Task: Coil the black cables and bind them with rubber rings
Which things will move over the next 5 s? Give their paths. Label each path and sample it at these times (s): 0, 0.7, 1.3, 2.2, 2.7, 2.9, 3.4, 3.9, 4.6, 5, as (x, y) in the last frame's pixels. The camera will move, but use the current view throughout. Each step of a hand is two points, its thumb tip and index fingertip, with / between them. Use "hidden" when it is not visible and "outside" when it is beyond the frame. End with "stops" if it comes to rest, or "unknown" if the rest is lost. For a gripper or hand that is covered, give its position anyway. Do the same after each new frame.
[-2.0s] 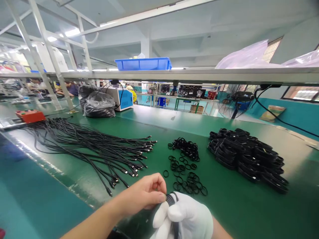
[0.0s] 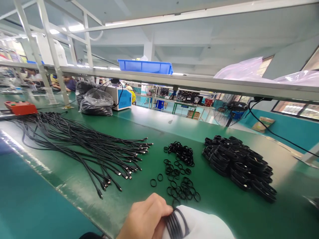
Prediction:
black cable: (176, 224) (173, 223) (165, 214) (165, 201) (160, 204) (164, 198) (167, 197) (164, 201) (172, 190) (184, 180)
left hand: (161, 214)/(172, 217) (167, 213)/(179, 212) (157, 199)/(167, 210) (161, 195)/(163, 191) (150, 195)/(162, 197) (154, 192)/(161, 188) (162, 215)/(165, 212) (155, 191)/(163, 189) (155, 181)/(159, 178) (157, 182)/(156, 186)

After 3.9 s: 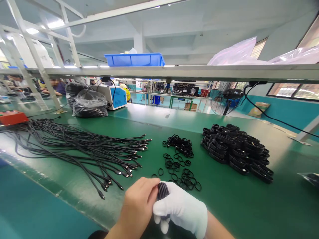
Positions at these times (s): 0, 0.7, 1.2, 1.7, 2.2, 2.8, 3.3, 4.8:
black cable: (163, 196) (171, 185) (182, 174) (172, 176) (171, 176) (162, 192) (166, 181) (160, 183)
black rubber ring: (154, 177) (154, 177) (157, 175) (165, 181) (156, 194) (167, 207) (163, 186) hidden
left hand: (155, 187)/(162, 185) (154, 177)/(158, 174) (156, 178)/(156, 182) (162, 181)/(161, 191) (148, 194)/(151, 195) (161, 211)/(164, 192) (159, 193)/(161, 201) (163, 173)/(162, 173)
right hand: (153, 213)/(152, 206) (162, 190)/(161, 185) (175, 168)/(172, 166) (167, 183)/(168, 178) (163, 191)/(161, 176) (155, 209)/(159, 166) (166, 203)/(163, 184) (153, 198)/(152, 175)

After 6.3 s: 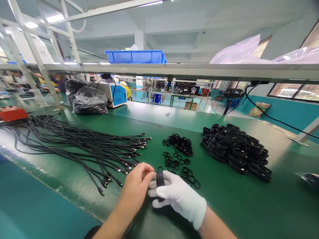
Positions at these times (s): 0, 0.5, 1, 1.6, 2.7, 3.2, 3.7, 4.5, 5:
black cable: (160, 181) (157, 184) (159, 178) (158, 178) (216, 145) (250, 155) (240, 150) hidden hidden
black cable: hidden hidden hidden hidden hidden hidden hidden (99, 149) (106, 145)
left hand: (155, 176)/(156, 177) (150, 178)/(159, 176) (150, 171)/(157, 169) (153, 172)/(157, 164) unknown
right hand: (156, 193)/(154, 180) (154, 204)/(150, 181) (156, 194)/(152, 174) (153, 189)/(153, 175) (215, 147)/(220, 141) (258, 152)/(261, 152) (248, 140)/(249, 134) (156, 182)/(154, 171) unknown

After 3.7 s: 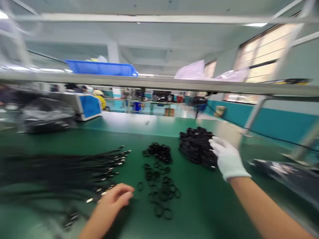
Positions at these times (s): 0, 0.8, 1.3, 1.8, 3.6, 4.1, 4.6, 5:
black cable: hidden (61, 179) (70, 174) (130, 229) (164, 185) (149, 228) (155, 195) (152, 220)
left hand: (134, 192)/(136, 192) (66, 175)/(64, 171) (82, 178)/(88, 173) (130, 238)/(134, 232) (121, 218)/(122, 223) (139, 196)/(137, 204) (130, 238)/outside (136, 202)/(138, 210)
right hand: (212, 144)/(212, 138) (135, 207)/(134, 193) unknown

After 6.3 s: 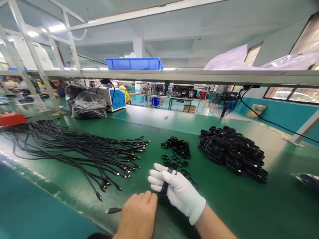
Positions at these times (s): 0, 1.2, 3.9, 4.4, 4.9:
black cable: (166, 181) (164, 201) (159, 195) (161, 193) (160, 191)
left hand: (147, 204)/(153, 207) (161, 192)/(159, 189) (152, 189)/(164, 192) (154, 186)/(159, 184) (153, 189)/(156, 186)
right hand: (164, 172)/(157, 166) (164, 208)/(150, 219) (145, 233)/(139, 188) (150, 207)/(145, 207) (149, 212)/(147, 206)

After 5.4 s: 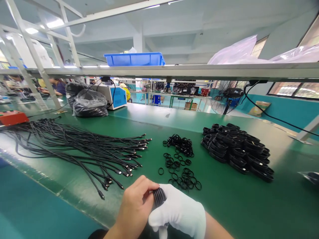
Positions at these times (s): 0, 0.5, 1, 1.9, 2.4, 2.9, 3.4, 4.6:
black cable: (159, 198) (160, 198) (173, 188) (170, 194) (165, 197) (167, 195) (171, 192) (173, 182)
black rubber ring: (161, 171) (161, 171) (161, 171) (161, 171) (161, 171) (161, 171) (161, 171) (164, 187)
left hand: (149, 191)/(160, 192) (152, 190)/(160, 193) (157, 191)/(161, 191) (156, 192)/(160, 187) (155, 191)/(164, 189) (158, 189)/(166, 179) (155, 178)/(162, 170) (160, 189)/(160, 190)
right hand: (151, 226)/(149, 213) (152, 223)/(153, 219) (162, 191)/(162, 188) (158, 200)/(155, 196) (157, 221)/(156, 214) (160, 213)/(156, 208) (161, 198)/(159, 195) (169, 187)/(169, 183)

